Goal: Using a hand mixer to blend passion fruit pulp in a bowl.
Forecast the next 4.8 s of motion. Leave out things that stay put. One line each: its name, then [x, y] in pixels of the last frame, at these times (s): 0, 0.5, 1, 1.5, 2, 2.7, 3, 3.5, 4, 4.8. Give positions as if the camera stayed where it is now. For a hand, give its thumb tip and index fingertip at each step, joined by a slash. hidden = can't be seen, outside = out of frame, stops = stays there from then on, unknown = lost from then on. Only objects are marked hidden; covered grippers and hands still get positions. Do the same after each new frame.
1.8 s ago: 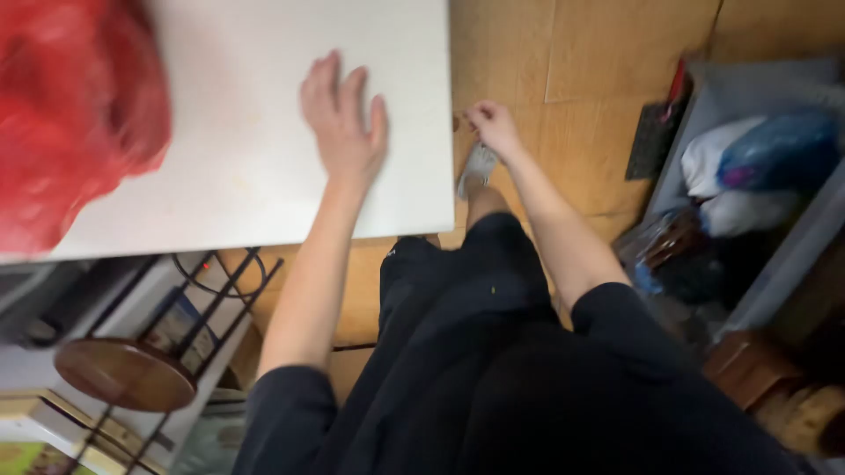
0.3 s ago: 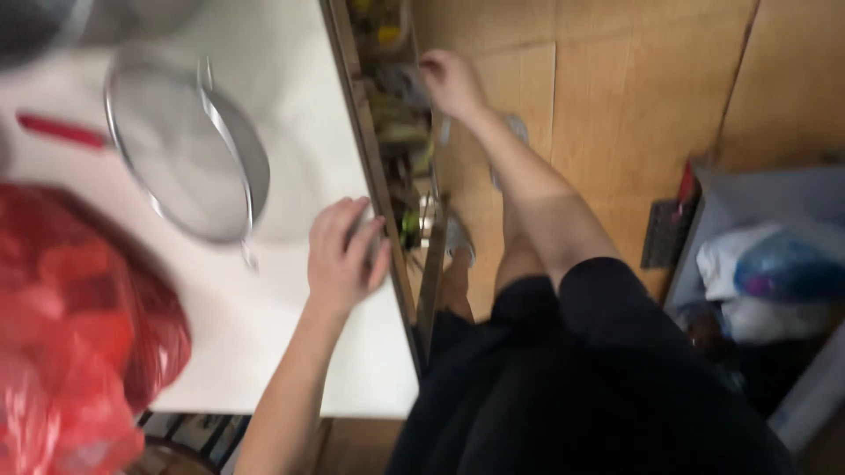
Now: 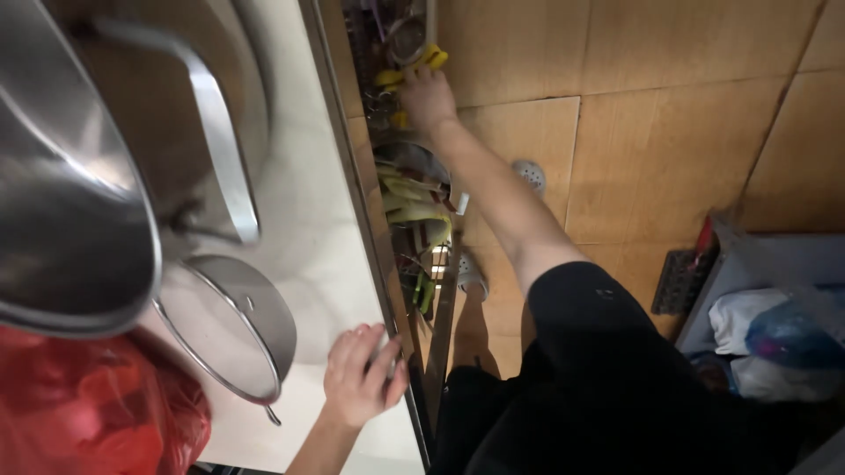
pair of metal beaters: hidden hidden hidden [509, 183] outside outside outside outside [74, 457] [41, 434]
left hand: [400, 358]/[395, 339] [397, 359]/[397, 344] [386, 349]/[388, 333] [379, 384]/[374, 365] outside outside outside outside outside outside
right hand: [414, 98]/[408, 88] [388, 93]/[382, 69] [368, 145]/[363, 127] [504, 201]/[505, 194] outside outside outside outside outside outside

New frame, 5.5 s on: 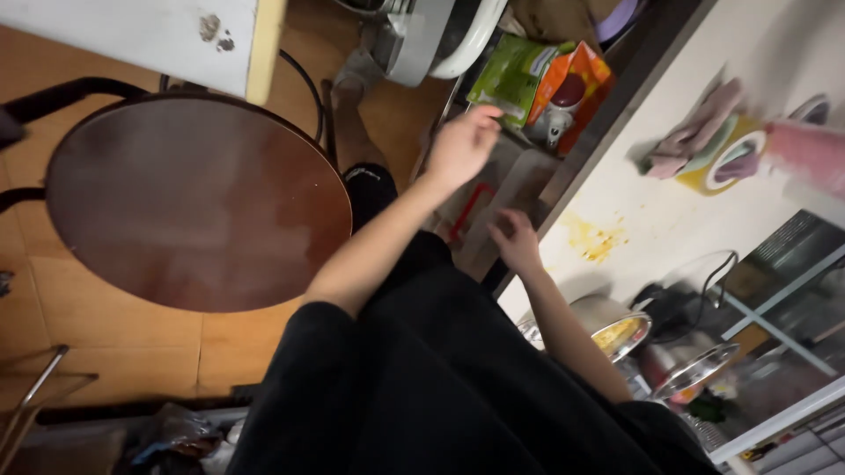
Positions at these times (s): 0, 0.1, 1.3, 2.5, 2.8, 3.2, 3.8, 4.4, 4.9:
white and maroon hand mixer: [561, 112] [561, 112] hidden [605, 394] [633, 403] [648, 434] outside outside outside
left hand: [493, 128]/[499, 113] [514, 136]/[518, 122] [542, 129]/[546, 127] [613, 380]/[591, 366] [637, 371]/[610, 348] [659, 362]/[643, 360] [616, 348]/[607, 345] [633, 325]/[621, 316] [589, 342]/[582, 334]
right hand: [490, 228]/[498, 213] [474, 242]/[478, 228] [420, 312]/[421, 302] [592, 403]/[618, 376] [626, 403]/[632, 389] [632, 431]/[626, 390] outside/[632, 441] outside/[652, 455] [658, 468]/[649, 444]

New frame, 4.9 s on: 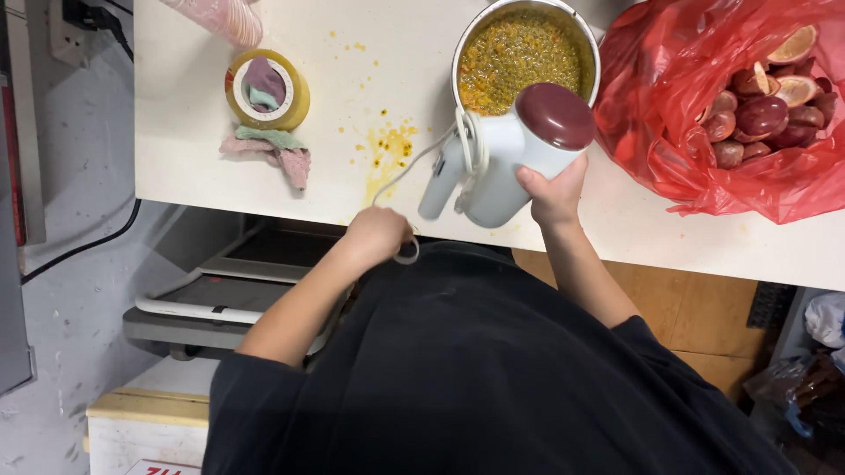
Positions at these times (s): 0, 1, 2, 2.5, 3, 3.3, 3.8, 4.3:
white and maroon hand mixer: [512, 156] [504, 191] [573, 202] [560, 215] [624, 204] [667, 211] [758, 225] [758, 249]
left hand: [410, 241]/[411, 238] [431, 214]/[428, 131] [478, 274]/[462, 262] [483, 202]/[512, 156] [471, 240]/[475, 234] [386, 231]/[386, 234] [43, 248]/[77, 252] [391, 244]/[396, 242]
right hand: [521, 172]/[544, 118] [495, 215]/[527, 143] [581, 217]/[611, 172] [565, 231]/[587, 180] [639, 220]/[660, 179] [671, 224]/[726, 209] [786, 237]/[804, 221] [811, 278]/[801, 221]

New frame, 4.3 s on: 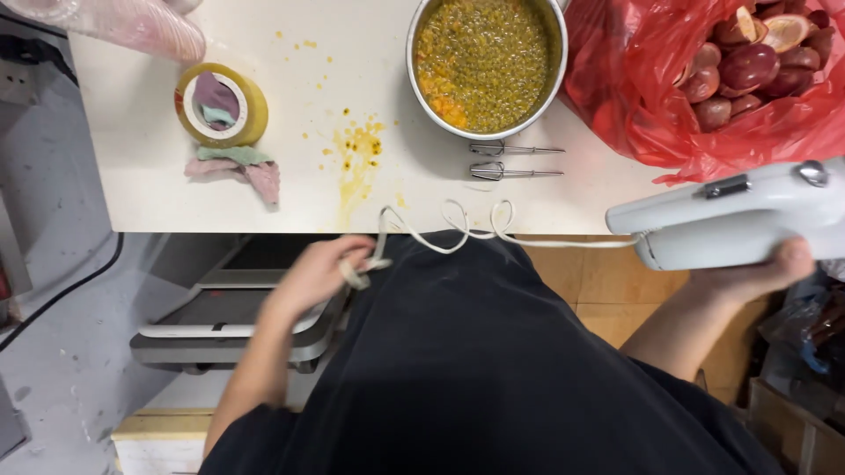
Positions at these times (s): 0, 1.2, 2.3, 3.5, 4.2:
white and maroon hand mixer: [739, 222] hidden [622, 184] stops
pink and green cloth: [238, 169] [238, 169] [250, 163] hidden [331, 47]
left hand: [363, 251]/[369, 247] [522, 235]/[533, 216] [247, 179]/[233, 179] [279, 251]/[277, 243] [269, 230]/[267, 222]

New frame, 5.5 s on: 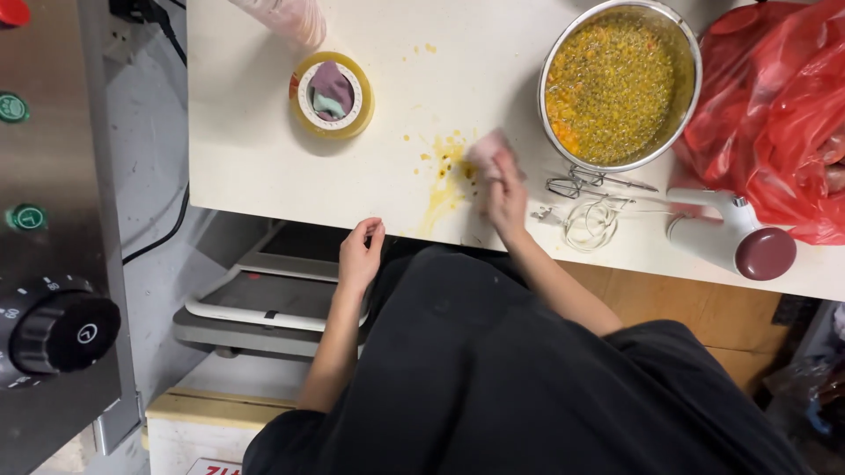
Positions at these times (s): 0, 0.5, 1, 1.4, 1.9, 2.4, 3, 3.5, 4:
pink and green cloth: [488, 156] [452, 149] [444, 156] [462, 125] [426, 203] [418, 256] [481, 214] [584, 241] [632, 266]
left hand: [381, 226]/[377, 219] [377, 213]/[378, 203] [367, 231]/[370, 223] [384, 241]/[409, 237] [393, 216]/[417, 204] [399, 235]/[409, 224] [378, 238]/[401, 222] [618, 110]/[667, 118] outside
right hand: [491, 185]/[484, 161] [453, 168]/[458, 141] [451, 174]/[434, 169] [480, 143]/[464, 123] [437, 227]/[415, 216] [430, 244]/[415, 241] [504, 209]/[485, 191] [603, 245]/[590, 221] [651, 255]/[639, 237]

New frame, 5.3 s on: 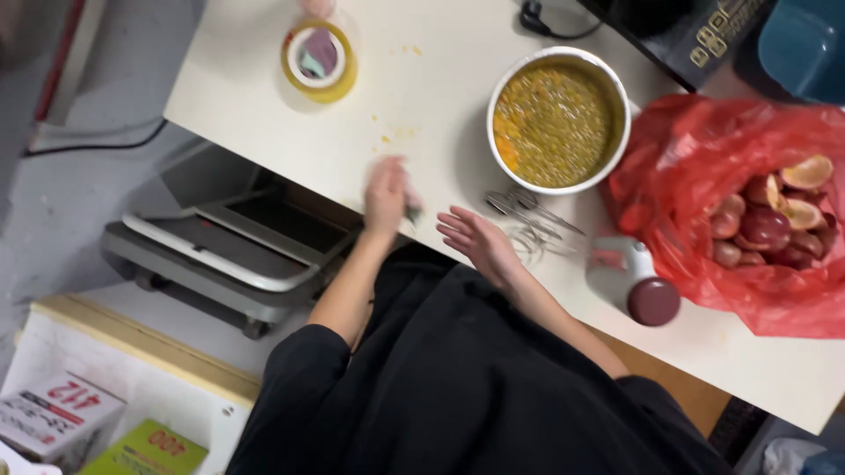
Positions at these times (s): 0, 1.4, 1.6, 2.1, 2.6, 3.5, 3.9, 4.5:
pink and green cloth: [400, 193] [393, 17] [422, 65] [369, 86] [381, 157] [387, 162] [375, 138] [428, 153]
left hand: [411, 174]/[407, 158] [427, 54]/[432, 57] [422, 46]/[425, 48] [395, 114]/[403, 103] [389, 143]/[394, 138] [386, 170]/[397, 159] [384, 145]/[393, 137] [432, 165]/[440, 159]
right hand: [479, 213]/[452, 208] [492, 217]/[482, 213] [487, 209]/[477, 203] [482, 206]/[473, 199] [469, 212]/[461, 204] [457, 218]/[449, 209] [467, 220]/[459, 210] [476, 220]/[468, 210]

